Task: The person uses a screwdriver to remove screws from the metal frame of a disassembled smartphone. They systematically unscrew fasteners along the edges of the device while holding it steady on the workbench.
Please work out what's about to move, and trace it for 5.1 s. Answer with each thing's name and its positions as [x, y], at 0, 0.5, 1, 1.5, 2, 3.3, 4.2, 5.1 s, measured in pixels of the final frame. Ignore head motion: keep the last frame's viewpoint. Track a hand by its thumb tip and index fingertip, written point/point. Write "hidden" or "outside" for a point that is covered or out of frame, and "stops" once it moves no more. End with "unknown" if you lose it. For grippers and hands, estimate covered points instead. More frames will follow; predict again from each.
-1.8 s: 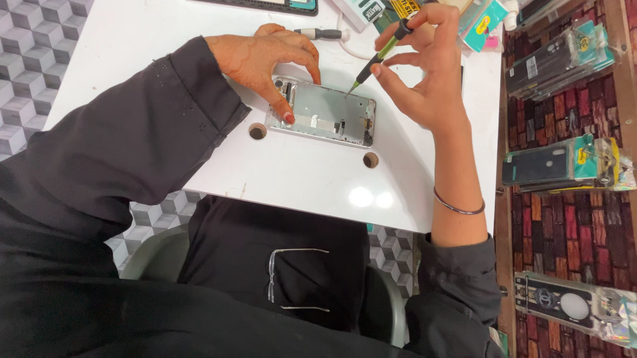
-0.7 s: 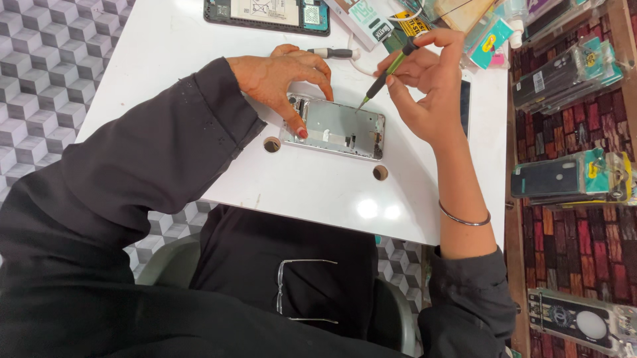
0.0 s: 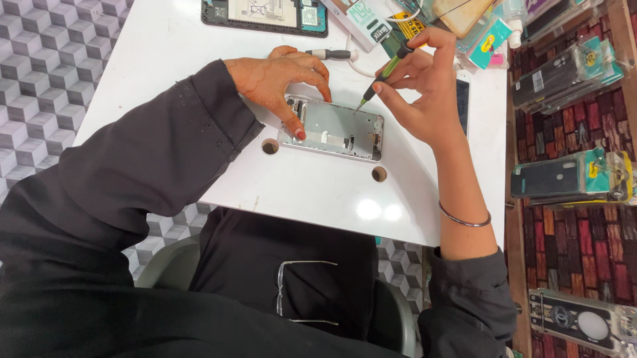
green and black screwdriver: [384, 75] [386, 76] [380, 77] [381, 78] [382, 77] [383, 76] [444, 42] [412, 92]
right hand: [378, 83]/[413, 48] [374, 82]/[416, 48] [376, 84]/[406, 51] [367, 81]/[404, 46] [374, 79]/[409, 44] [368, 82]/[411, 47] [440, 48]/[457, 14] [398, 97]/[399, 91]

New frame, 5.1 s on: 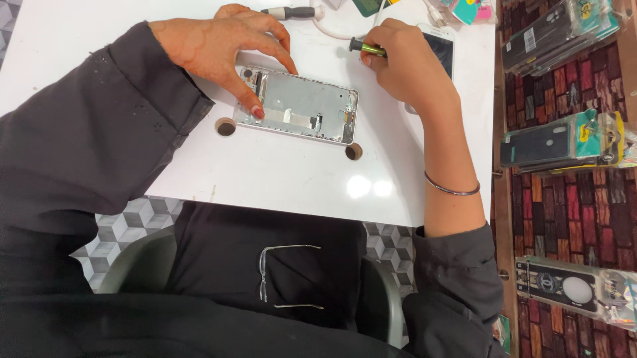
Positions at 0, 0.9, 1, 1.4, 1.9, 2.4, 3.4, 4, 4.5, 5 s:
green and black screwdriver: [382, 53] [355, 43] [349, 48] [337, 68] [316, 69] [317, 70] [317, 72] [325, 80] [315, 71] [306, 86]
left hand: [254, 120]/[286, 78] [251, 121]/[283, 78] [251, 119]/[282, 77] [252, 118]/[282, 74] [256, 116]/[282, 69] [254, 118]/[282, 72] [254, 118]/[285, 69] [253, 119]/[285, 71] [262, 109]/[285, 69] unknown
right hand: [367, 59]/[368, 52] [350, 47]/[351, 43] [342, 51]/[341, 46] [318, 79]/[321, 68] [308, 75]/[304, 67] [307, 75]/[304, 66] [302, 79]/[308, 70] [315, 82]/[317, 77] [309, 78]/[308, 65] [300, 92]/[301, 80]

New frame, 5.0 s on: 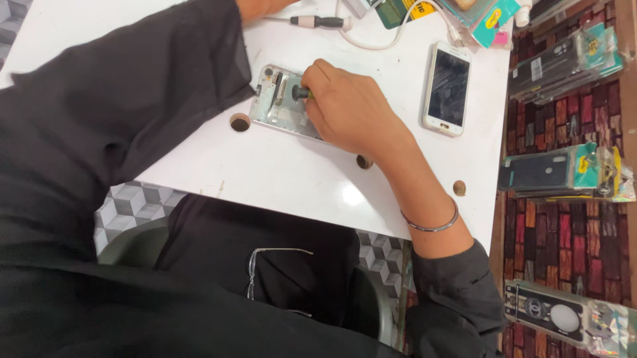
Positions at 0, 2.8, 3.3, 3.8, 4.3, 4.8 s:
green and black screwdriver: [315, 94] [298, 109] [311, 92] [333, 77] [334, 89] [335, 91]
silver metal smartphone frame: [305, 107] [305, 107] [305, 107] [305, 107] [291, 126] [290, 129]
right hand: [307, 100]/[310, 89] [299, 117]/[305, 107] [307, 97]/[310, 84] [317, 79]/[328, 73] [310, 94]/[312, 79] [310, 97]/[315, 85]

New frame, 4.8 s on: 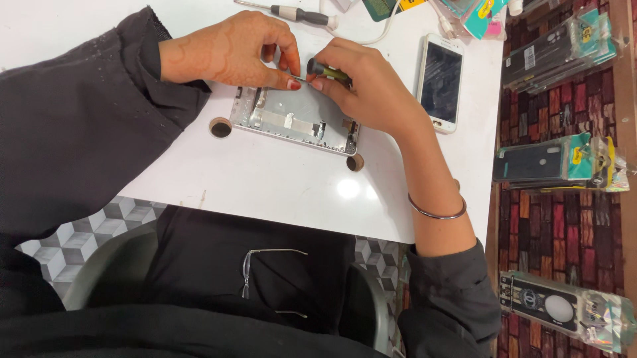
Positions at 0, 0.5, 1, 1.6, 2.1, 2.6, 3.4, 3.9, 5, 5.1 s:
green and black screwdriver: [340, 77] [339, 75] [337, 75] [336, 75] [334, 76] [335, 74] [353, 28] [348, 34] [330, 22] [326, 22]
silver metal smartphone frame: [296, 113] [295, 112] [293, 112] [295, 112] [294, 111] [295, 111] [297, 110] [296, 108] [296, 88] [295, 88]
left hand: [294, 93]/[285, 76] [295, 91]/[286, 74] [294, 91]/[286, 73] [295, 91]/[286, 73] [295, 90]/[286, 73] [298, 83]/[289, 71] [310, 83]/[288, 69] [313, 79]/[288, 68] [301, 56]/[297, 55] [300, 56]/[296, 55]
right hand: [315, 82]/[320, 70] [315, 81]/[318, 73] [316, 86]/[317, 73] [313, 81]/[317, 72] [314, 82]/[314, 72] [313, 81]/[316, 67] [341, 18]/outside [338, 27]/outside [314, 55]/outside [316, 57]/outside

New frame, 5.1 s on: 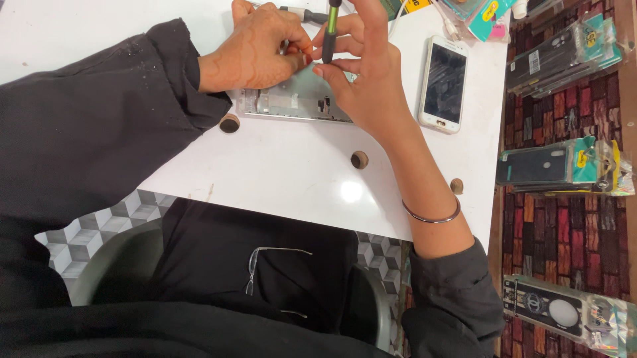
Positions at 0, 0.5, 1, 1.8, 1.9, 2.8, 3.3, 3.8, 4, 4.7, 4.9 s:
green and black screwdriver: [331, 30] [354, 28] [355, 28] [343, 31] [342, 31] [342, 32] [341, 32] [337, 31] [339, 24] [331, 30] [333, 33]
left hand: [305, 63]/[302, 62] [308, 68]/[308, 60] [299, 72]/[312, 64] [302, 76]/[314, 64] [301, 74]/[311, 63] [303, 72]/[313, 63] [303, 72]/[310, 63] [300, 76]/[304, 65] [286, 113]/[306, 54] stops
right hand: [321, 63]/outside [326, 51]/outside [332, 48]/outside [322, 54]/[378, 1] [322, 54]/outside [320, 53]/outside [322, 53]/[376, 1] [307, 56]/outside [329, 39]/outside [316, 52]/[356, 2] [317, 53]/[357, 4]

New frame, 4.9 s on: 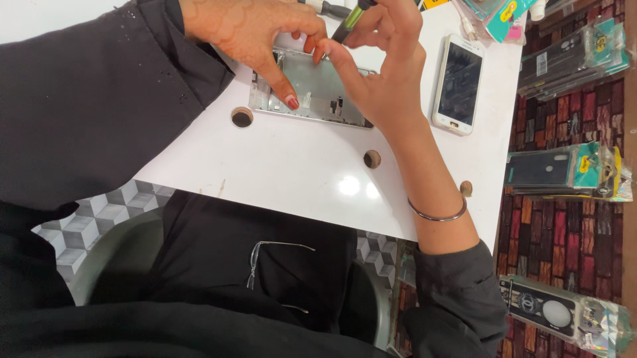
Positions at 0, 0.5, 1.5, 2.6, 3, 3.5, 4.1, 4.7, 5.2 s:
green and black screwdriver: [350, 21] [352, 18] [345, 22] [353, 25] [353, 26] [355, 23] [362, 28] [368, 23] [424, 20]
left hand: [294, 107]/[311, 56] [304, 88]/[315, 50] [300, 89]/[313, 47] [301, 91]/[318, 52] [303, 91]/[321, 52] [302, 92]/[319, 50] [300, 90]/[317, 51] stops
right hand: [331, 41]/outside [336, 40]/outside [336, 45]/[370, 4] [331, 40]/outside [328, 39]/outside [331, 38]/outside [342, 40]/[388, 6] [359, 31]/[381, 14] outside/[463, 2]

